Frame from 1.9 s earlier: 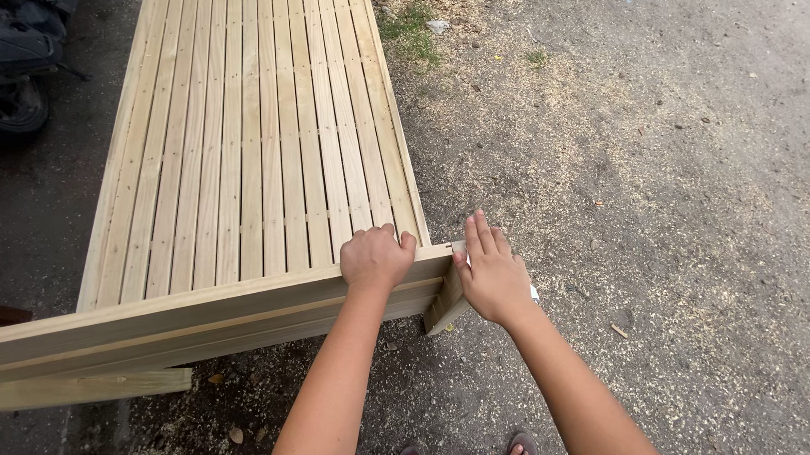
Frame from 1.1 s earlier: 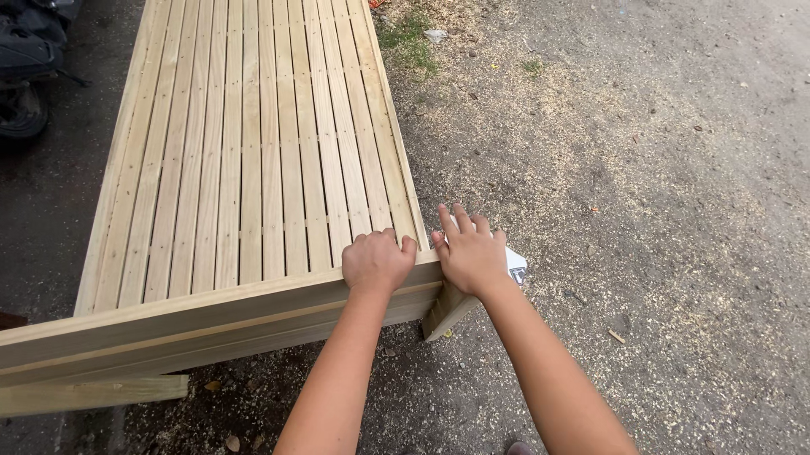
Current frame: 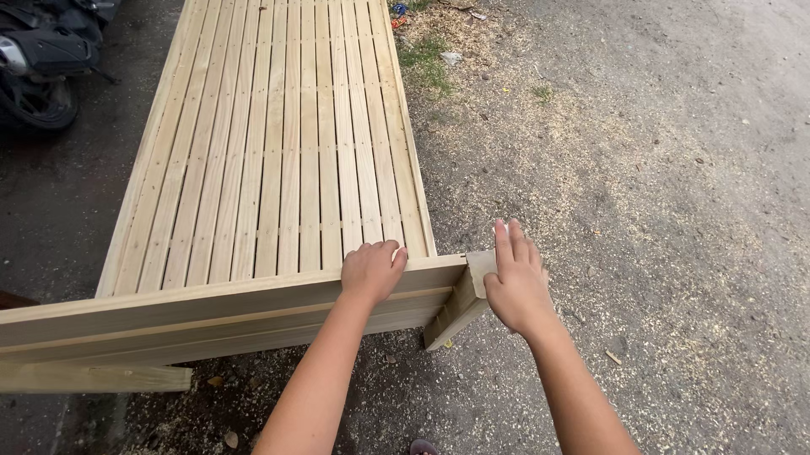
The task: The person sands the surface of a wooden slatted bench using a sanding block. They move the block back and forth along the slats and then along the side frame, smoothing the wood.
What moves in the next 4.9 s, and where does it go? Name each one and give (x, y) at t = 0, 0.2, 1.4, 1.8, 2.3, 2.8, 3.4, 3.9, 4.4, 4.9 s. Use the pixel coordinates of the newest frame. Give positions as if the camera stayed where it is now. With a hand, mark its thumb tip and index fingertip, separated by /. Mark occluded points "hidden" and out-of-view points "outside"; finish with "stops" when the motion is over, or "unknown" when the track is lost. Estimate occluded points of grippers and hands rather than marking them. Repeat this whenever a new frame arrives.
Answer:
white sandpaper sheet: (450, 260) (440, 258) (453, 268) (459, 269) (453, 268) (459, 270) (426, 277) (425, 273) (427, 277) (473, 288)
left hand: (401, 252)/(393, 255) (360, 253)/(353, 258) (316, 250)/(313, 268) (317, 249)/(310, 264) (322, 250)/(312, 228) (321, 248)/(311, 232) (321, 247)/(311, 239) (322, 248)/(313, 244) (321, 250)/(311, 250) (322, 250)/(311, 255)
right hand: (488, 282)/(494, 228) (440, 280)/(442, 233) (443, 274)/(454, 236) (450, 272)/(464, 238) (443, 268)/(451, 233) (446, 273)/(455, 235) (408, 280)/(419, 245) (424, 279)/(430, 238) (420, 284)/(417, 243) (432, 268)/(436, 256)

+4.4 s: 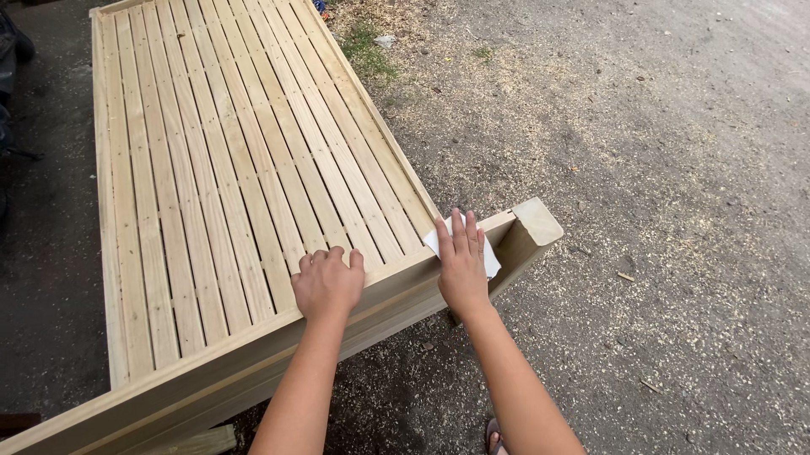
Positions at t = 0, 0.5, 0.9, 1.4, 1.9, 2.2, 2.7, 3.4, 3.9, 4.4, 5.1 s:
white sandpaper sheet: (463, 248) (511, 244) (501, 245) (492, 253) (493, 251) (503, 247) (474, 258) (428, 270) (441, 272) (490, 239) (504, 236)
right hand: (458, 257)/(444, 217) (465, 238)/(464, 226) (471, 237)/(474, 213) (457, 247)/(458, 219) (454, 244)/(457, 228) (469, 241)/(461, 220) (433, 260)/(431, 226) (395, 282)/(395, 246) (404, 269)/(397, 232) (471, 244)/(473, 210) (484, 237)/(488, 205)

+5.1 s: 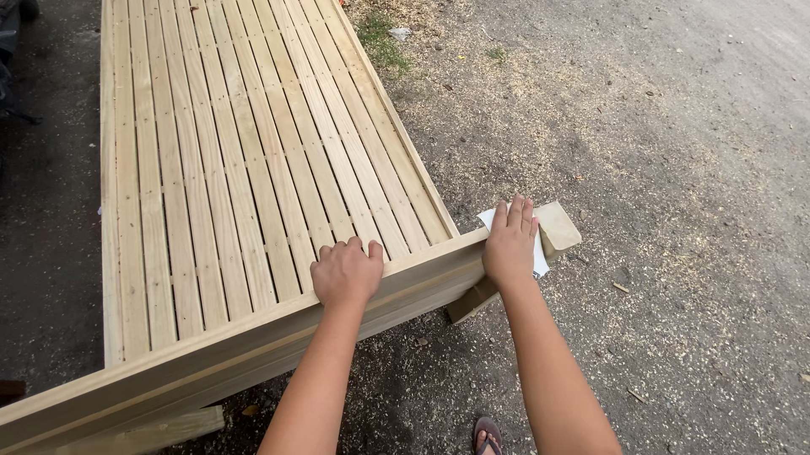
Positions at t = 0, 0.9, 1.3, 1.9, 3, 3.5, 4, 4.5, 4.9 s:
white sandpaper sheet: (516, 238) (433, 276) (475, 262) (450, 270) (431, 275) (430, 255) (485, 256) (461, 257) (424, 274)
right hand: (497, 237)/(504, 206) (410, 276)/(406, 243) (448, 258)/(451, 227) (417, 270)/(418, 238) (400, 277)/(401, 239) (426, 280)/(421, 236) (469, 257)/(457, 218) (450, 253)/(443, 214) (395, 275)/(383, 241)

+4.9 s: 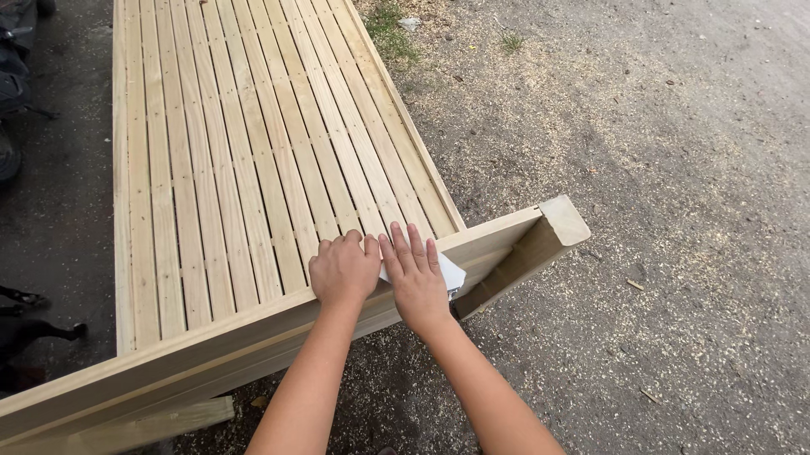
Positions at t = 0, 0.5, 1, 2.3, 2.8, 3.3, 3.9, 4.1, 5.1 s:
white sandpaper sheet: (428, 270) (430, 271) (428, 273) (474, 260) (481, 261) (469, 264) (393, 286) (497, 249) (347, 299)
left hand: (369, 237)/(359, 247) (368, 237)/(360, 249) (370, 238)/(360, 249) (373, 236)/(360, 247) (374, 237)/(361, 249) (375, 237)/(361, 250) (315, 259)/(306, 261) (273, 272)/(264, 274) (270, 271)/(263, 271)
right hand: (399, 271)/(387, 236) (404, 271)/(398, 233) (400, 275)/(391, 241) (445, 255)/(446, 217) (446, 255)/(446, 239) (437, 260)/(429, 245) (374, 281)/(365, 244) (482, 240)/(488, 199) (316, 302)/(304, 264)

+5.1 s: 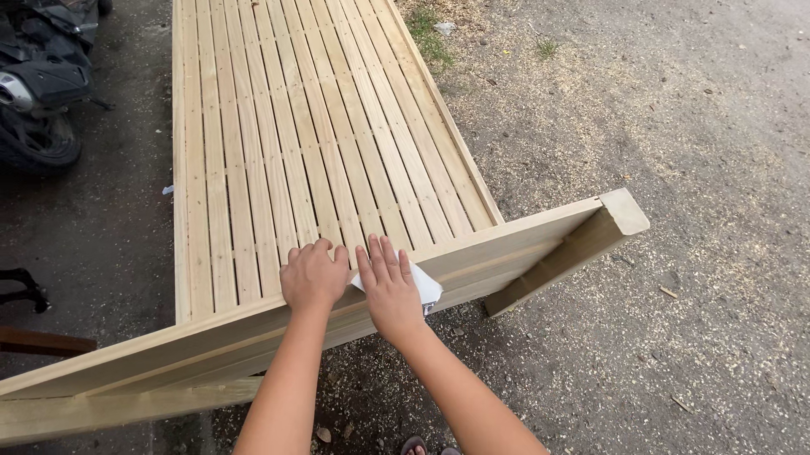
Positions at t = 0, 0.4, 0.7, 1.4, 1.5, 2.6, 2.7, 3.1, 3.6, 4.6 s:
white sandpaper sheet: (405, 281) (511, 250) (408, 281) (415, 274) (490, 250) (381, 286) (428, 270) (379, 286) (396, 290) (528, 247)
left hand: (337, 249)/(327, 250) (337, 247)/(326, 249) (338, 247)/(326, 250) (344, 249)/(341, 255) (338, 252)/(337, 255) (319, 253)/(317, 264) (319, 253)/(317, 264) (319, 252)/(318, 263) (320, 253)/(318, 265) (324, 253)/(320, 269)
right hand: (375, 282)/(367, 245) (500, 244)/(508, 201) (376, 278)/(368, 242) (393, 273)/(380, 239) (472, 257)/(461, 217) (352, 288)/(347, 250) (413, 265)/(411, 228) (354, 283)/(356, 248) (371, 284)/(372, 248) (503, 235)/(506, 214)

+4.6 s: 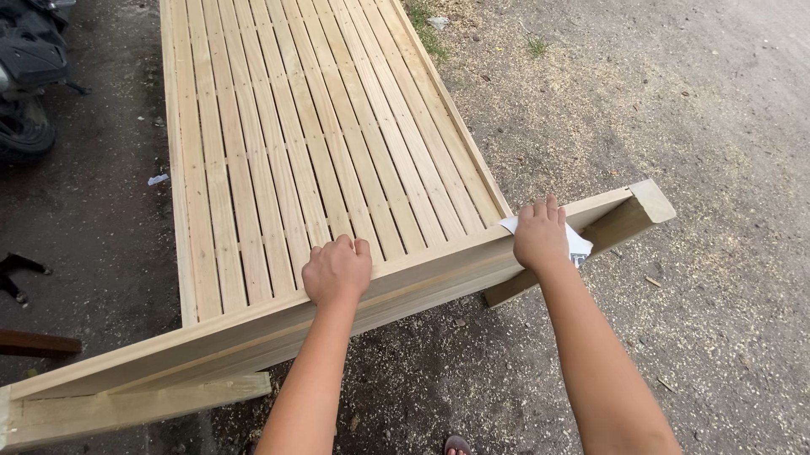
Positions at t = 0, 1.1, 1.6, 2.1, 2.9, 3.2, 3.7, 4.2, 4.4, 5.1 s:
white sandpaper sheet: (551, 236) (518, 246) (498, 253) (456, 265) (427, 277) (548, 235) (470, 257) (423, 284) (463, 260) (436, 267)
left hand: (356, 241)/(349, 258) (354, 240)/(348, 257) (354, 241)/(348, 258) (354, 241)/(347, 258) (352, 242)/(349, 256) (355, 241)/(350, 260) (353, 244)/(349, 258) (353, 241)/(349, 254) (352, 241)/(349, 255) (264, 272)/(261, 277)
right hand: (526, 224)/(528, 205) (490, 236)/(486, 213) (465, 245)/(461, 216) (416, 260)/(418, 230) (390, 278)/(385, 246) (523, 225)/(524, 194) (454, 254)/(446, 216) (388, 278)/(387, 241) (451, 261)/(442, 221) (422, 264)/(416, 225)

